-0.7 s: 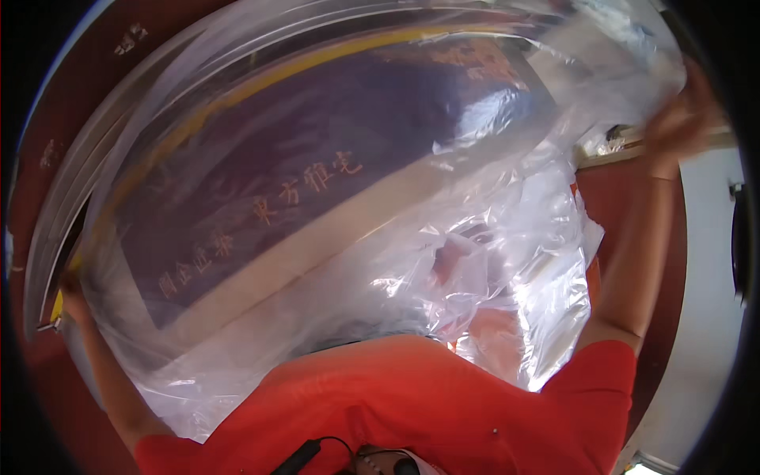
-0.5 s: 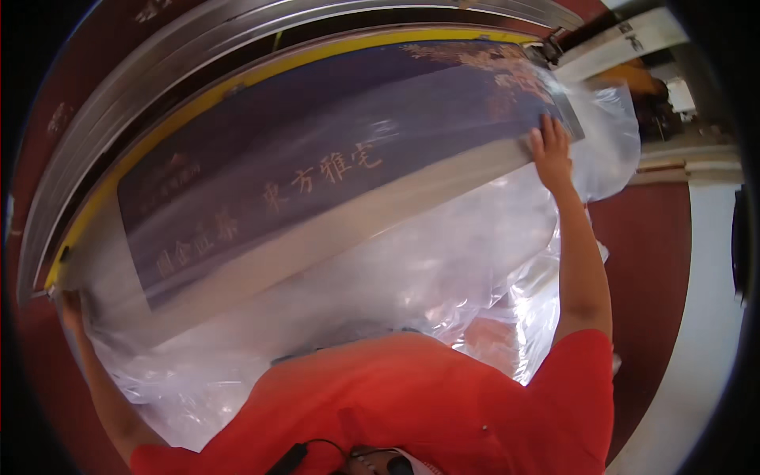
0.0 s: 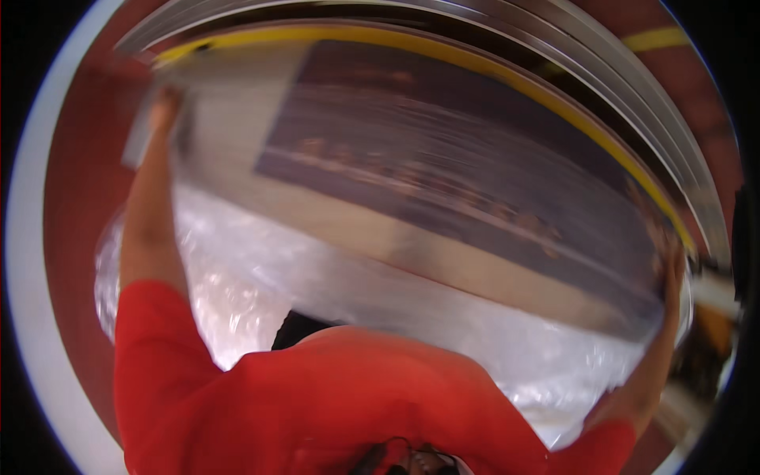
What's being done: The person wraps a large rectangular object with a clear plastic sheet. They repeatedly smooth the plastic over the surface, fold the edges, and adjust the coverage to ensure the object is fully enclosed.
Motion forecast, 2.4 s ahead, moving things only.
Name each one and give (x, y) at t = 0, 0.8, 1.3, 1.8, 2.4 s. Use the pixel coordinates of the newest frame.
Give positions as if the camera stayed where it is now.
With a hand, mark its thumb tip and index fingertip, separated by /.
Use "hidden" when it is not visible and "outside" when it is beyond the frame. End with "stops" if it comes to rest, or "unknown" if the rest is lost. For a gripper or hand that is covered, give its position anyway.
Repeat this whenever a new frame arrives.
clear plastic sheet: (380, 271) (265, 270) (327, 306) (456, 288) (461, 274)
left hand: (176, 91)/(170, 93) (184, 73)/(181, 77) (188, 67)/(186, 66) (180, 74)/(177, 77) (162, 97)/(160, 98)
right hand: (671, 255)/(680, 241) (220, 264)/(237, 232) (657, 444)/(663, 426) (689, 347)/(700, 334) (649, 299)/(670, 286)

